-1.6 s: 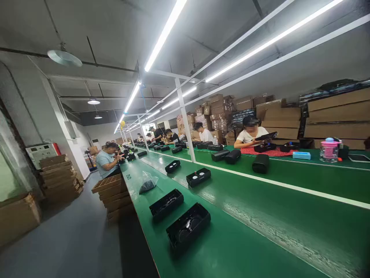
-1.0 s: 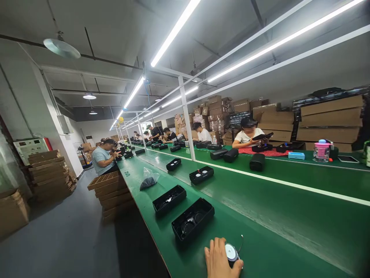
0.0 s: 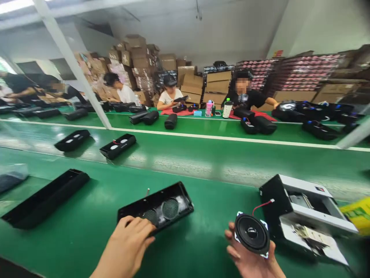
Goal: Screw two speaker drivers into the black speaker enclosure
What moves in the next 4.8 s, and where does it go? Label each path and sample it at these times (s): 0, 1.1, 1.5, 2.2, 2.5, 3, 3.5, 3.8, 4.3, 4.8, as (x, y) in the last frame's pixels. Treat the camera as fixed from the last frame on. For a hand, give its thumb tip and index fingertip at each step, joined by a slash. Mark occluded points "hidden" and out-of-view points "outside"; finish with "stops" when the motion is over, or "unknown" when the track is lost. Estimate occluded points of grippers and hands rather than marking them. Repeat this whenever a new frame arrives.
black speaker enclosure: (156, 211) (203, 238) stops
round silver speaker driver: hidden hidden (183, 232) (192, 235) (191, 235) (193, 235) (193, 237) stops
round silver speaker driver: (251, 233) (221, 238) (224, 235) (215, 237) (214, 236) (215, 237) (215, 237) (215, 237) stops
right hand: (277, 240)/(249, 225) (227, 246)/(225, 225) (230, 244)/(225, 223) (222, 248)/(213, 228) (217, 246)/(211, 228) (217, 244)/(210, 229) (218, 246)/(212, 230) (219, 247)/(212, 230) (223, 248)/(214, 232) (223, 250)/(215, 234)

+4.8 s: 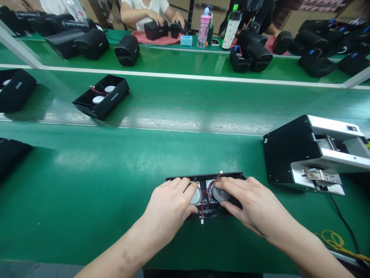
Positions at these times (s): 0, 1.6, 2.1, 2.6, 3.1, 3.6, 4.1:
black speaker enclosure: (205, 197) (205, 197) (205, 197) (204, 191) (236, 203) (240, 205) (239, 203)
round silver speaker driver: (218, 192) (258, 207) stops
black electric screwdriver with yellow cord: (350, 263) outside outside hidden hidden hidden hidden
left hand: (193, 208)/(197, 188) (305, 268)/(287, 247) outside/(321, 246) (200, 202)/(218, 188) (230, 210)/(254, 202) (235, 215)/(258, 204) (243, 205)/(252, 195)
right hand: (224, 199)/(217, 188) outside/(332, 235) unknown

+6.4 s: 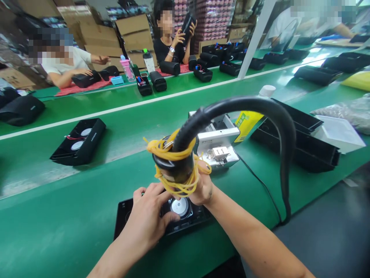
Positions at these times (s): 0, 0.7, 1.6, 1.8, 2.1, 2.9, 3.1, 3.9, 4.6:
black speaker enclosure: (165, 215) (162, 215) (170, 214) stops
black electric screwdriver with yellow cord: (178, 166) (299, 90) (209, 130) (184, 141) (144, 159) (150, 163) (150, 162) (134, 178) hidden
left hand: (170, 213)/(177, 202) (166, 246)/(168, 208) (174, 250)/(179, 211) (176, 247)/(180, 211) (175, 240)/(179, 210) (175, 237)/(178, 208) (175, 238)/(177, 208) (175, 235)/(177, 207) (176, 235)/(181, 209)
right hand: (191, 177)/(165, 175) (315, 102)/(250, 96) unknown

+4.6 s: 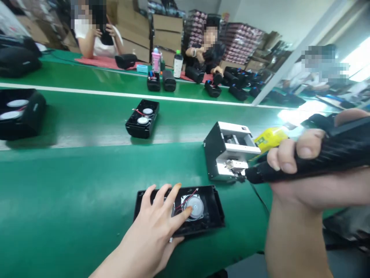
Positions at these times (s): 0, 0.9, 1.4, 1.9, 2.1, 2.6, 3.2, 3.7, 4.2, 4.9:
black speaker enclosure: (180, 211) (190, 211) (194, 210) (188, 212) (190, 213) (189, 213) (188, 213) (188, 212) (188, 209) (187, 212)
black electric screwdriver with yellow cord: hidden (346, 148) (352, 181) (252, 154) (252, 148) (243, 154) (227, 149) (226, 149) (215, 154) (266, 153)
left hand: (183, 232)/(193, 208) (170, 214)/(181, 200) (170, 216)/(179, 197) (177, 217)/(182, 201) (177, 217)/(182, 201) (177, 217)/(182, 200) (177, 217)/(182, 199) (178, 216)/(181, 199) (175, 216)/(181, 199) (175, 215)/(180, 198)

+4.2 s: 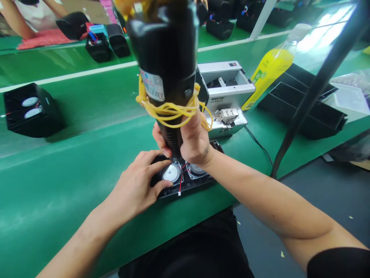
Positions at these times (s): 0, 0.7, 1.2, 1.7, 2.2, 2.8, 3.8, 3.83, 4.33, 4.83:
black electric screwdriver with yellow cord: (169, 89) (229, 44) outside outside hidden (115, 81) (118, 83) (120, 85) (109, 93) (115, 87)
left hand: (170, 179)/(173, 164) (170, 178)/(172, 164) (168, 177)/(171, 163) (159, 183)/(164, 163) (165, 206)/(171, 181) (165, 197)/(171, 178) stops
right hand: (180, 109)/(157, 117) (243, 61)/(191, 101) unknown

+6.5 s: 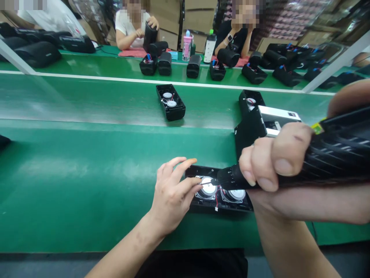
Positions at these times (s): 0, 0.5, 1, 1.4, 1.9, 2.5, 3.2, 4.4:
black speaker enclosure: (217, 190) (217, 190) (221, 191) (220, 191) (221, 190) (222, 190) (219, 191) (197, 188)
black electric screwdriver with yellow cord: hidden hidden hidden (263, 121) (247, 120) (240, 128) (233, 129) outside
left hand: (198, 182)/(201, 182) (203, 188)/(202, 189) (211, 197)/(205, 172) (209, 195)/(200, 164) (207, 194)/(198, 170) (208, 193)/(198, 172) (203, 190)/(195, 173) (177, 164)/(174, 161)

